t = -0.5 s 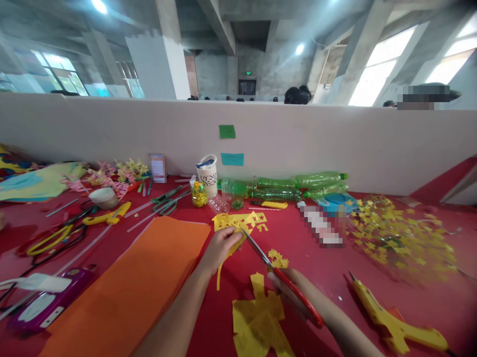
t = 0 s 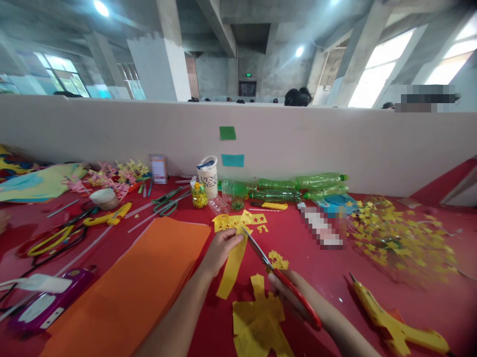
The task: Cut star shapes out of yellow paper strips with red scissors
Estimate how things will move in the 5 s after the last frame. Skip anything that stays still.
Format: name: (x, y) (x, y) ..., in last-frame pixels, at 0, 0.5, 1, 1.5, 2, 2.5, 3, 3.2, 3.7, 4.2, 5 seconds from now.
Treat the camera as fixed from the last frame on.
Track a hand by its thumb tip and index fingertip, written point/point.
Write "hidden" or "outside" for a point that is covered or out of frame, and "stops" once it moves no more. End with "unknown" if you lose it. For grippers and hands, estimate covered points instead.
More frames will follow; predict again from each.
long yellow paper strip: (234, 262) (245, 262) (244, 262) (237, 239) (231, 219) (214, 222) (218, 221) (217, 221) (217, 219) (217, 219) (215, 243)
right hand: (267, 271)/(277, 293) (268, 271)/(273, 297) (267, 270)/(275, 297) (268, 268)/(280, 290) (269, 265)/(274, 294) (262, 277)/(270, 298) (265, 276)/(270, 299) (266, 274)/(271, 299) (263, 276)/(275, 299) (264, 274)/(275, 298) (266, 273)/(268, 298)

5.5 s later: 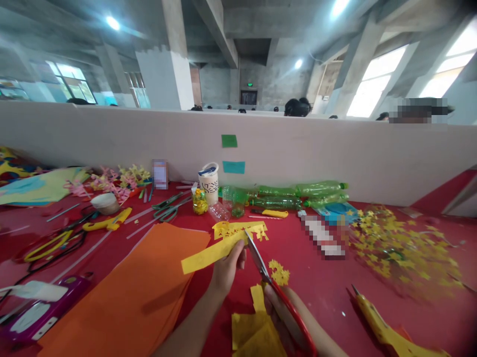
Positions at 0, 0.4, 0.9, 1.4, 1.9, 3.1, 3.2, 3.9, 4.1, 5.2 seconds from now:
long yellow paper strip: (216, 252) (219, 224) (225, 217) (231, 215) (232, 216) (233, 217) (233, 217) (238, 219) (238, 219) (227, 219)
left hand: (242, 241)/(246, 259) (235, 236)/(236, 247) (235, 235)/(235, 244) (237, 238)/(237, 246) (237, 239)/(234, 249) (237, 239)/(235, 249) (237, 239)/(235, 249) (234, 238)/(231, 251) (234, 238)/(231, 251) (239, 240)/(239, 246)
right hand: (266, 281)/(270, 311) (263, 286)/(273, 312) (262, 287)/(272, 311) (267, 288)/(276, 309) (268, 290)/(276, 313) (269, 288)/(277, 314) (269, 287)/(277, 314) (267, 289)/(281, 311) (267, 289)/(281, 311) (269, 286)/(276, 309)

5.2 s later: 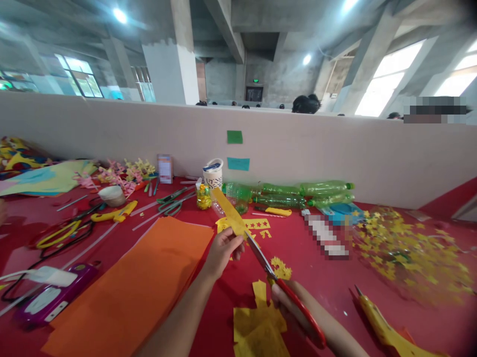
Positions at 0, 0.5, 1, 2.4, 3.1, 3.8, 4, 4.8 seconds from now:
long yellow paper strip: (232, 215) (231, 217) (229, 219) (249, 216) (254, 223) (260, 221) (261, 219) (268, 234)
right hand: (272, 282)/(278, 305) (272, 283)/(278, 304) (272, 278)/(275, 304) (263, 286)/(277, 305) (270, 285)/(276, 311) stops

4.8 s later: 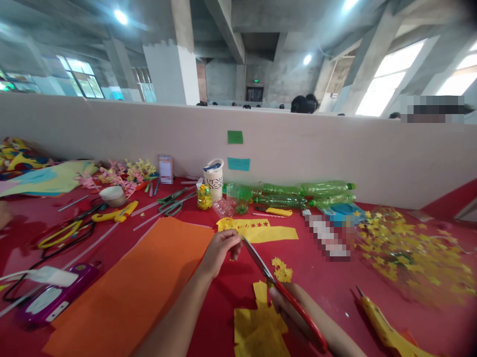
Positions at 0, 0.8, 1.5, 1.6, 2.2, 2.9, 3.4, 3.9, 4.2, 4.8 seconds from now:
long yellow paper strip: (268, 234) (265, 234) (259, 229) (259, 229) (259, 228) (255, 226) (254, 225) (252, 228) (252, 225) (252, 222)

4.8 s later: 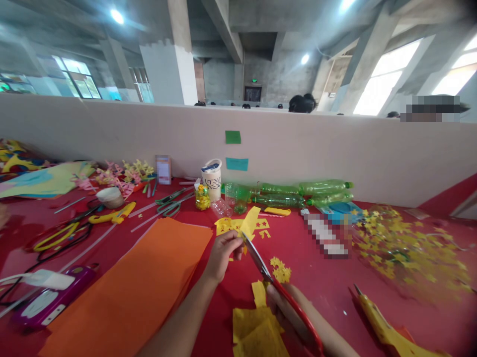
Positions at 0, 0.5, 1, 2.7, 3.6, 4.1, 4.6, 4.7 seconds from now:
red-handled scissors: (271, 280) (269, 282) (269, 285) (268, 281) (273, 275) (280, 262) stops
long yellow paper strip: (250, 222) (247, 222) (246, 224) (241, 247) (239, 253) (240, 268) stops
left hand: (242, 238)/(240, 249) (240, 236)/(241, 245) (237, 232)/(237, 242) (238, 237)/(238, 245) (235, 248)/(232, 253) (267, 286)/(263, 289) (268, 286)/(264, 288) (271, 283)/(266, 287)
right hand: (267, 283)/(276, 311) (260, 284)/(273, 307) (256, 287)/(273, 308) (270, 284)/(267, 312) (274, 276)/(272, 311) (266, 275)/(273, 290) (268, 276)/(276, 287) (271, 273)/(279, 285)

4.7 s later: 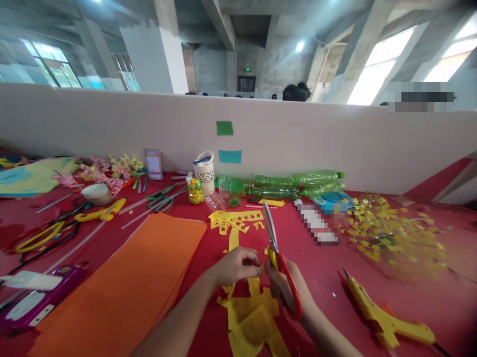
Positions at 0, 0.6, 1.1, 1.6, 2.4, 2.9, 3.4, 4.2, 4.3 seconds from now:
red-handled scissors: (276, 252) (268, 265) stops
small yellow paper star: (262, 270) (236, 227) stops
left hand: (263, 272)/(259, 276) (236, 227)/(237, 235) (236, 228)/(236, 236) (235, 229)/(236, 236) (234, 230)/(234, 237) (234, 230)/(234, 238) (234, 231)/(234, 241) stops
right hand: (264, 263)/(271, 273) (258, 277)/(272, 285) (258, 280)/(274, 289) (258, 277)/(272, 291) (258, 276)/(274, 292) (257, 278)/(273, 293) (256, 280)/(273, 290) (258, 276)/(270, 294) (258, 275)/(270, 293)

